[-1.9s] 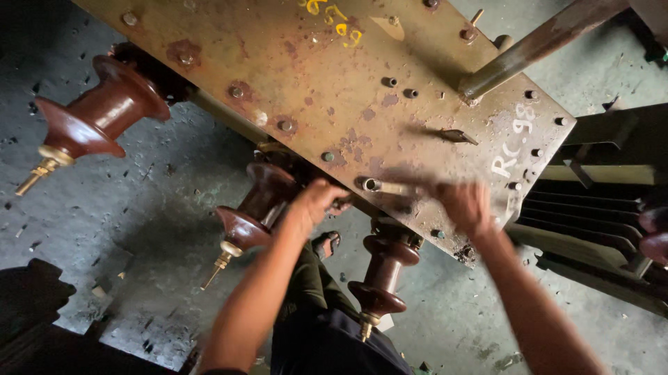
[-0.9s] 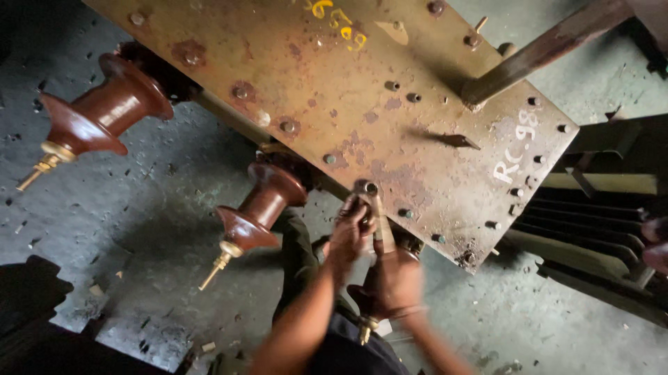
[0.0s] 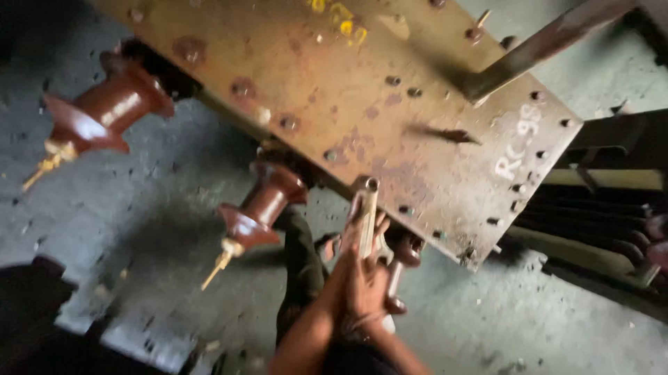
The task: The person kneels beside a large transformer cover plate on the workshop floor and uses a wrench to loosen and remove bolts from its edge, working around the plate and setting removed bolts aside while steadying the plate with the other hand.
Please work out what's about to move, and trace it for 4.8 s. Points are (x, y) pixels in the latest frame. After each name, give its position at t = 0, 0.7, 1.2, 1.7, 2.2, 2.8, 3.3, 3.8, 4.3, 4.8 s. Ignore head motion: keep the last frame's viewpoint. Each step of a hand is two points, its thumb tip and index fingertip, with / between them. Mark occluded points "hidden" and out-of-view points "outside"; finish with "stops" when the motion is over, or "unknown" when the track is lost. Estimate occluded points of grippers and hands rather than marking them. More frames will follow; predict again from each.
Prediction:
long steel ring wrench: (364, 253) (436, 190) (447, 216) (412, 238) (433, 185) (414, 180) (406, 194) (402, 225) (369, 234) (376, 240)
left hand: (363, 198)/(362, 193) (356, 193)/(361, 192) (361, 199)/(357, 196) (371, 184)/(361, 194) (362, 179)/(347, 185) (354, 177)/(341, 174) (352, 176)/(335, 176) (364, 176)/(353, 180) (367, 182)/(363, 190) (364, 186)/(360, 195)
right hand: (377, 241)/(375, 250) (428, 192)/(446, 201) (438, 213)/(450, 234) (407, 216)/(413, 219) (415, 186)/(436, 193) (409, 193)/(414, 192) (405, 204)/(405, 192) (396, 206)/(404, 204) (382, 230)/(389, 241) (381, 234)/(388, 249)

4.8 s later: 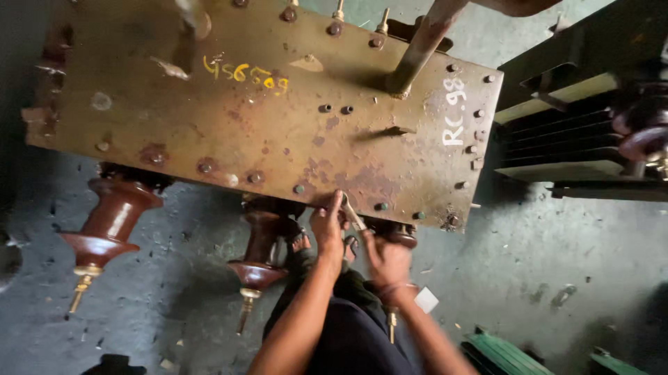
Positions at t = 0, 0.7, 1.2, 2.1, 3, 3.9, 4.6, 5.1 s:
long steel ring wrench: (369, 235) (394, 178) (377, 185) (388, 181) (388, 184) (390, 188) (390, 205) (396, 179)
left hand: (339, 195)/(339, 204) (340, 194)/(336, 195) (323, 192)/(324, 205) (336, 178)/(326, 175) (330, 171)/(324, 174) (327, 178)/(324, 183) (329, 179)/(323, 183) (328, 180)/(317, 182)
right hand: (371, 230)/(384, 239) (373, 192)/(390, 190) (368, 196)/(379, 193) (370, 186)/(379, 180) (367, 179)/(386, 188) (376, 193)/(397, 192) (380, 207)/(393, 197) (390, 193)/(406, 181)

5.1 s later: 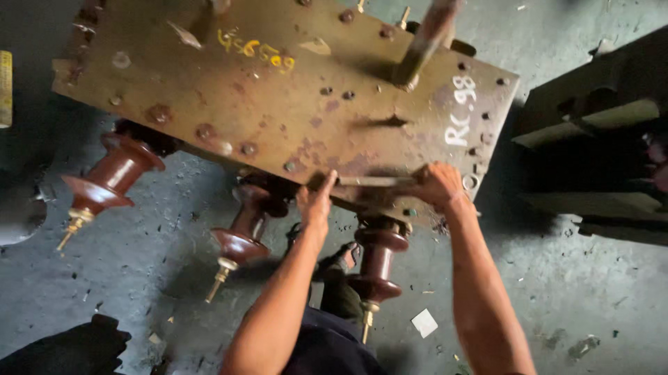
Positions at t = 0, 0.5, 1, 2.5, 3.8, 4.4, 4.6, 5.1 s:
long steel ring wrench: (402, 182) (369, 234) (408, 176) (384, 155) (380, 194) (404, 167) (399, 177) (380, 177)
left hand: (332, 173)/(322, 177) (329, 171)/(316, 178) (338, 177)/(329, 182) (313, 151)/(304, 161) (317, 155)/(308, 162) (335, 176)/(331, 181) (330, 171)/(327, 174) (316, 160)/(306, 164)
right hand: (394, 195)/(413, 187) (358, 240)/(382, 241) (390, 184)/(414, 176) (367, 176)/(401, 160) (366, 200)/(391, 199) (390, 182)/(416, 171) (386, 190)/(413, 183) (370, 188)/(397, 183)

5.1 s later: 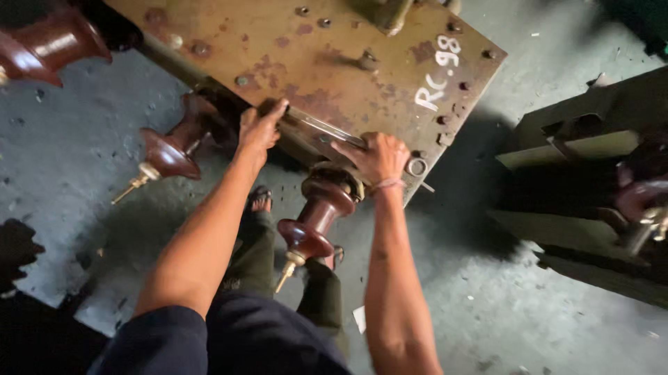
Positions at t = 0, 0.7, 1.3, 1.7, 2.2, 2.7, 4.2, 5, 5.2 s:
long steel ring wrench: (350, 139) (332, 119) (321, 130) (357, 130) (359, 182) (366, 217) (431, 264) (403, 159) (399, 124)
short open-ended wrench: hidden (350, 208) (345, 211) (348, 190) (350, 189) (339, 201) (307, 176) (320, 183) hidden
left hand: (287, 102)/(277, 109) (342, 162)/(353, 160) (334, 176)/(344, 167) (334, 150)/(339, 147) (344, 144)/(347, 146) (338, 160)/(341, 162) (319, 144)/(322, 139) (328, 142)/(333, 145) (338, 140)/(330, 140)
right hand: (335, 146)/(366, 150) (322, 125)/(340, 138) (318, 136)/(332, 139) (349, 148)/(350, 142) (386, 192)/(382, 213) (369, 223)/(372, 244) (431, 277)/(430, 291) (398, 160)/(407, 162) (386, 134)/(405, 128)

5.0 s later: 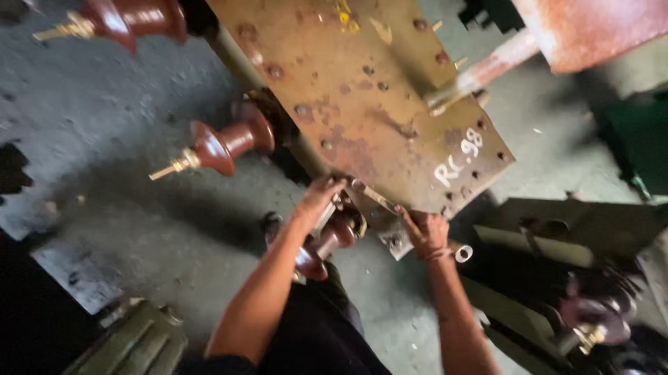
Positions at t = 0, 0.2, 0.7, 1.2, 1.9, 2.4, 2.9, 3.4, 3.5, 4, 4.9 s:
long steel ring wrench: (405, 216) (411, 184) (405, 181) (392, 222) (406, 185) (407, 171) (393, 181) (396, 172) (399, 174) (393, 174) (367, 220)
left hand: (347, 180)/(349, 183) (356, 182)/(348, 178) (352, 174)/(344, 177) (352, 172)/(341, 178) (350, 175)/(340, 175) (353, 162)/(343, 160) (339, 178)/(329, 186) (343, 160)/(326, 153) (347, 155)/(332, 149) (337, 177)/(329, 180) (343, 160)/(331, 159)
right hand: (401, 215)/(407, 219) (398, 190)/(414, 189) (390, 196)/(402, 201) (383, 206)/(390, 201) (388, 193)/(403, 194) (389, 184)/(412, 186) (386, 194)/(410, 190) (387, 182)/(412, 179) (380, 188)/(409, 191) (388, 191)/(409, 182) (357, 230)/(375, 239)

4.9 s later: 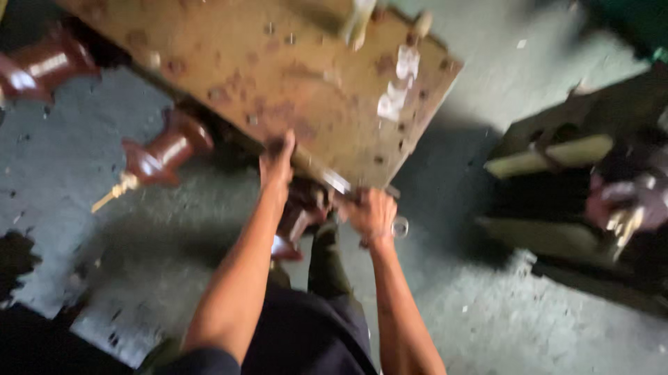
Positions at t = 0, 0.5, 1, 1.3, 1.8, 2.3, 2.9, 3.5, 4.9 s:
long steel ring wrench: (342, 186) (345, 141) (345, 103) (353, 169) (434, 272) (444, 241) (450, 247) (451, 182) (428, 166)
short open-ended wrench: hidden hidden hidden hidden (282, 157) (269, 161) (336, 196) (321, 192) (319, 194)
left hand: (292, 133)/(288, 139) (287, 161)/(284, 167) (284, 118)/(266, 128) (300, 115)/(287, 111) (297, 135)/(284, 139) (283, 150)/(278, 147) (339, 176)/(337, 169) (321, 187)/(305, 177) (319, 185)/(312, 173)
right hand: (334, 199)/(359, 203) (343, 151)/(359, 135) (343, 124)/(367, 109) (336, 184)/(368, 186) (422, 270)/(418, 264) (437, 254)/(457, 263) (441, 257)/(458, 270) (452, 196)/(470, 196) (434, 162)/(444, 177)

